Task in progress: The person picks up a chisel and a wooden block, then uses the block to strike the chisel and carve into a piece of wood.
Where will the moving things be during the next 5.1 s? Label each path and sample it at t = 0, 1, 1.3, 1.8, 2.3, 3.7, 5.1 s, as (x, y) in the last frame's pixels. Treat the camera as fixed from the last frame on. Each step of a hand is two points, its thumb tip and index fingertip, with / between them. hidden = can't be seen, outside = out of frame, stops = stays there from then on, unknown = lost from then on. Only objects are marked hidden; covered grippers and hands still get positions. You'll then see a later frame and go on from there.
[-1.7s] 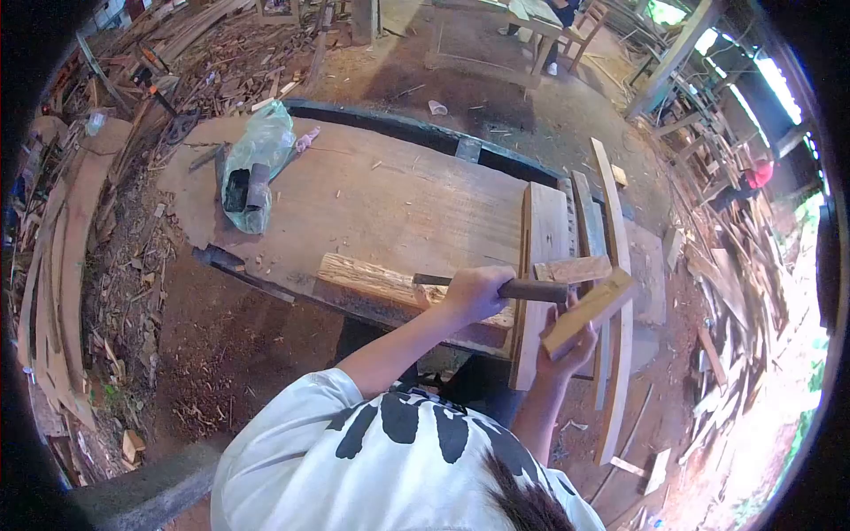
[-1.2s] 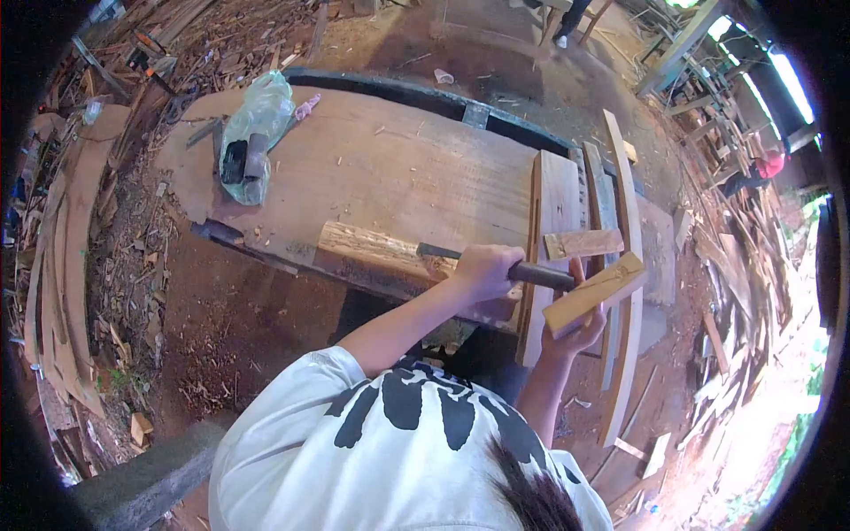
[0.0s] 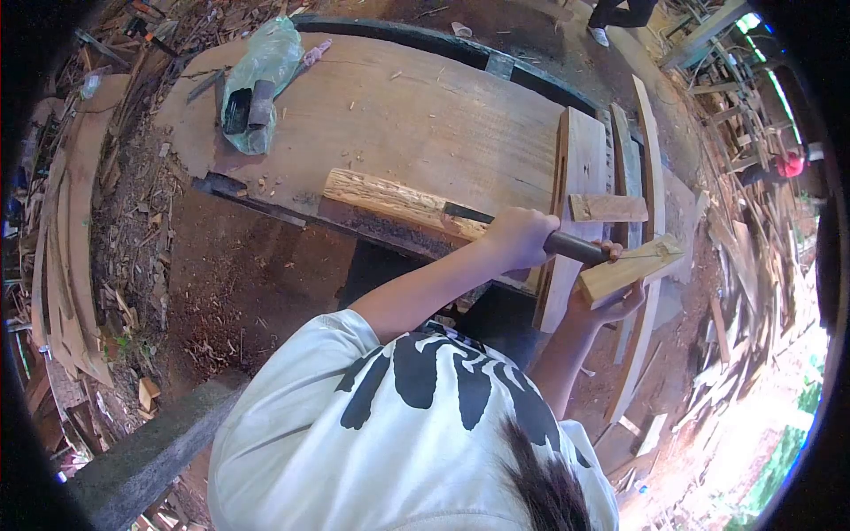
flat wooden mallet block: (631, 269) (636, 309) (642, 319) (601, 306) (614, 309) (609, 294) (578, 215)
right hand: (643, 283)/(639, 241) (660, 324)/(647, 284) (648, 332)/(630, 288) (592, 322)/(591, 307) (612, 319)/(603, 310) (597, 311)/(602, 295) (586, 232)/(563, 211)

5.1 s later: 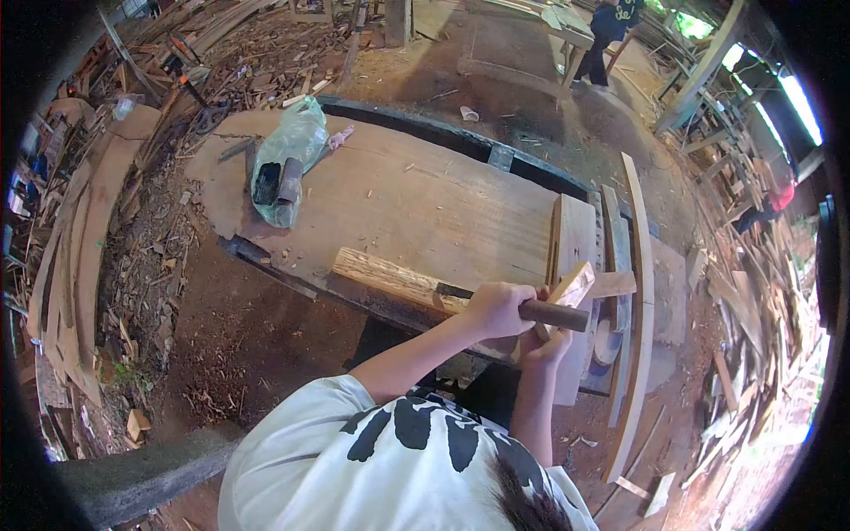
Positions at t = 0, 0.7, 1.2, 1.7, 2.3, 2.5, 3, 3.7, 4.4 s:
wooden-handled chisel: (521, 308) (524, 317) (530, 322) (530, 318) (529, 320) (528, 320) (532, 323) (531, 327) (517, 313)
flat wooden mallet block: (566, 295) (563, 291) (571, 301) (641, 370) (608, 367) (596, 362) (629, 364) (630, 379) (625, 368)
left hand: (534, 317)/(529, 304) (537, 325)/(529, 315) (540, 330)/(536, 317) (541, 329)/(536, 316) (541, 330)/(534, 319) (540, 328)/(533, 318) (542, 330)/(536, 320) (538, 335)/(533, 326) (530, 326)/(522, 310)
right hand: (572, 309)/(553, 292) (537, 312)/(542, 304) (557, 316)/(554, 308) (638, 387)/(633, 374) (601, 392)/(604, 379) (605, 385)/(608, 378) (622, 383)/(621, 374) (640, 387)/(626, 380) (630, 381)/(617, 378)

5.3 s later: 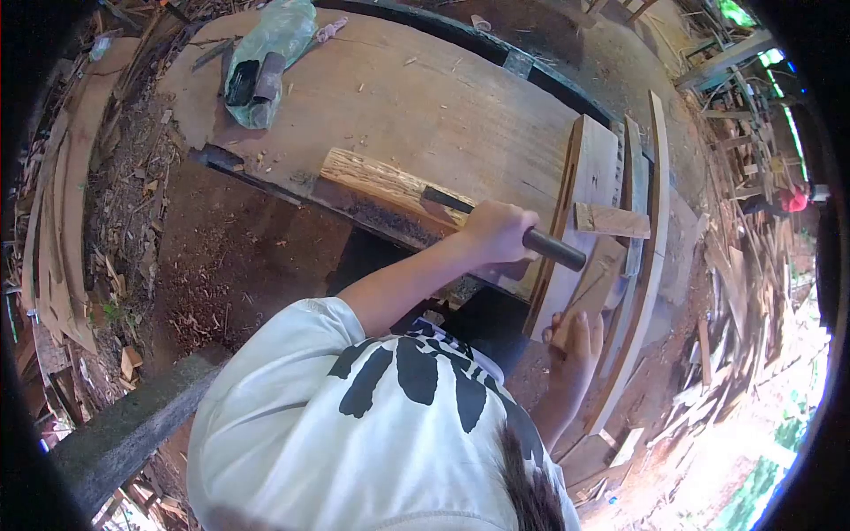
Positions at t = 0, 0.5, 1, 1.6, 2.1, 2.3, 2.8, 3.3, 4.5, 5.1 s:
wooden-handled chisel: (521, 235) (522, 230) (528, 242) (500, 222) (489, 218) (489, 212) (483, 208) (484, 206) (509, 227) (506, 219)
flat wooden mallet block: (590, 288) (629, 327) (633, 326) (609, 302) (606, 295) (605, 288) (554, 258) (601, 278) (621, 308) (573, 273)
left hand: (534, 254)/(525, 234) (532, 244)/(525, 226) (541, 255)/(534, 240) (511, 234)/(506, 219) (500, 227)/(498, 214) (499, 221)/(497, 207) (495, 221)/(492, 204) (493, 217)/(489, 200) (518, 238)/(514, 218) (515, 230)/(512, 216)
right hand: (591, 312)/(579, 308) (619, 312)/(606, 310) (636, 342)/(618, 334) (612, 318)/(600, 315) (597, 308)/(588, 295) (597, 297)/(590, 288) (556, 278)/(548, 270) (596, 289)/(584, 285) (623, 325)/(615, 307) (580, 297)/(568, 292)

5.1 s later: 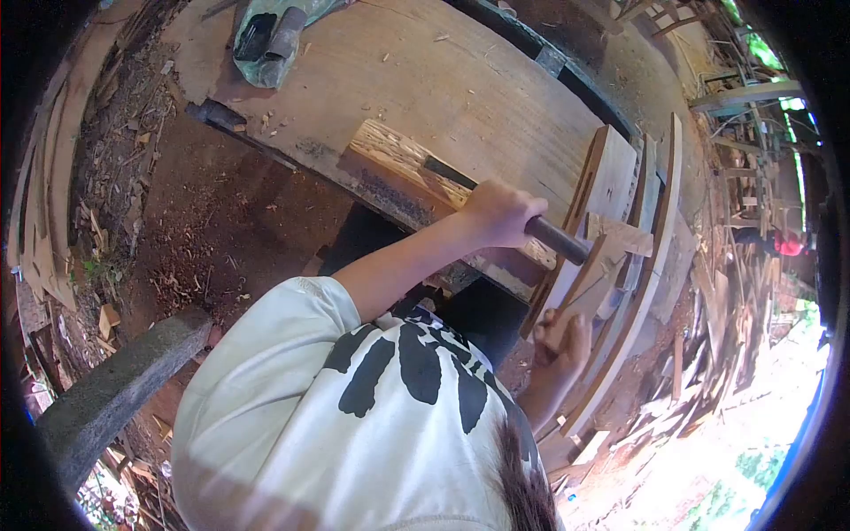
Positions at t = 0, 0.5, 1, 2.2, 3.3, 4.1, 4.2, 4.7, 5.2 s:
wooden-handled chisel: (523, 220) (519, 220) (513, 210) (496, 197) (556, 301) (564, 285) (563, 283) (559, 272) (555, 279)
flat wooden mallet block: (584, 288) (616, 310) (605, 291) (570, 275) (608, 357) (618, 360) (606, 350) (619, 345) (610, 341)
left hand: (531, 233)/(530, 218) (524, 230)/(524, 215) (522, 221)/(521, 205) (506, 211)/(509, 195) (565, 309)/(567, 300) (575, 296)/(576, 282) (574, 292)/(576, 279) (570, 280)/(571, 270) (571, 281)/(572, 277)
right hand: (589, 314)/(576, 305) (614, 315)/(600, 304) (604, 318)/(593, 309) (581, 304)/(566, 297) (611, 367)/(599, 359) (616, 371)/(607, 358) (597, 361)/(588, 351) (614, 355)/(604, 347) (607, 354)/(599, 344)

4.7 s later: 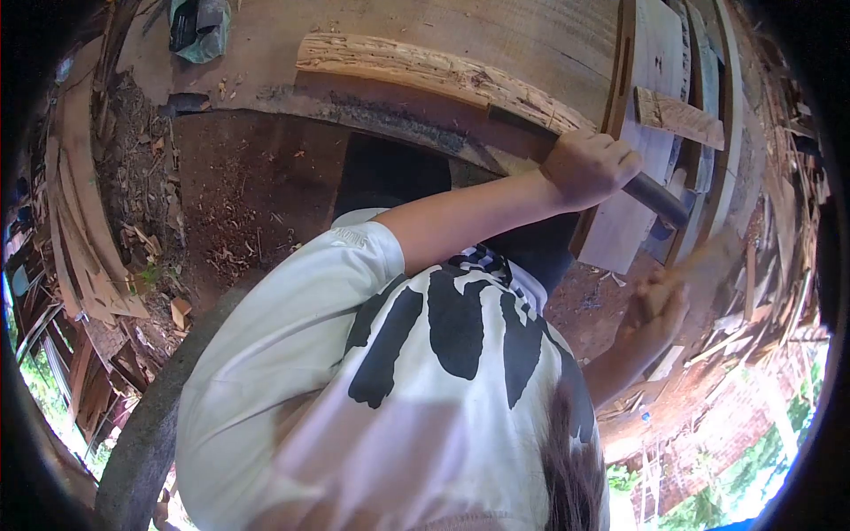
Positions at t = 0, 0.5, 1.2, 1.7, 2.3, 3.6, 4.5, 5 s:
wooden-handled chisel: (608, 169) (603, 178) (608, 175) (602, 169) (587, 152) (582, 140) (398, 70) (423, 80)
flat wooden mallet block: (693, 272) (682, 266) (685, 269) (675, 261) (675, 252) (684, 252) (666, 230) (662, 137)
rough chiseled wood piece: (449, 88) (449, 88) (449, 88) (449, 88) (449, 88) (449, 88) (419, 63) (423, 59)
left hand: (626, 179)/(623, 165) (626, 181)/(625, 174) (629, 179)/(629, 176) (620, 176)/(622, 166) (613, 163)/(608, 147) (609, 146)/(600, 136) (441, 81)/(415, 49) (446, 92)/(440, 61)
right hand: (687, 286)/(675, 272) (679, 286)/(669, 267) (679, 289)/(667, 266) (676, 299)/(662, 279) (679, 283)/(663, 269) (686, 281)/(670, 264) (667, 257)/(656, 245) (654, 160)/(649, 148)

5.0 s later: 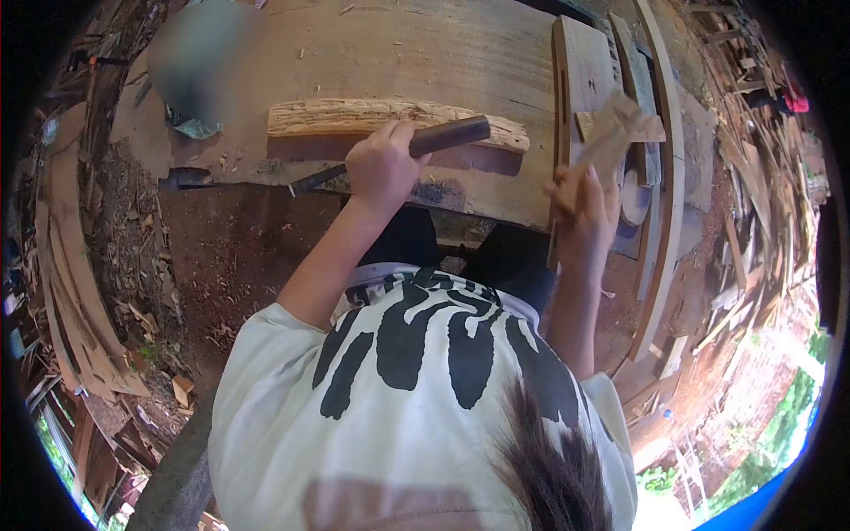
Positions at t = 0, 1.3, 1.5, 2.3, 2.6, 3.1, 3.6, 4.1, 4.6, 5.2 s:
wooden-handled chisel: (402, 146) (392, 94) (436, 78) (485, 131) (475, 110) (436, 69) (428, 99) (443, 158) (503, 218) (482, 238)
flat wooden mallet block: (598, 150) (557, 127) (552, 122) (571, 129) (573, 130) (572, 129) (571, 129) (567, 128) stops
rough chiseled wood piece: (398, 127) (425, 150) stops
left hand: (422, 153)/(414, 128) (352, 65)/(404, 79) (485, 89)/(464, 86) (491, 149)/(483, 130) (495, 131)/(476, 122) (432, 44)/(454, 60) (430, 88)/(445, 70) (414, 153)/(428, 130) (526, 285)/(523, 232) (515, 298)/(498, 260)
right hand: (595, 170)/(590, 162) (545, 150)/(547, 144) (528, 149)/(540, 144) (543, 149)/(553, 146) (545, 150)/(555, 145) (542, 151)/(558, 145) (541, 153)/(552, 145) (537, 153)/(553, 142) stops

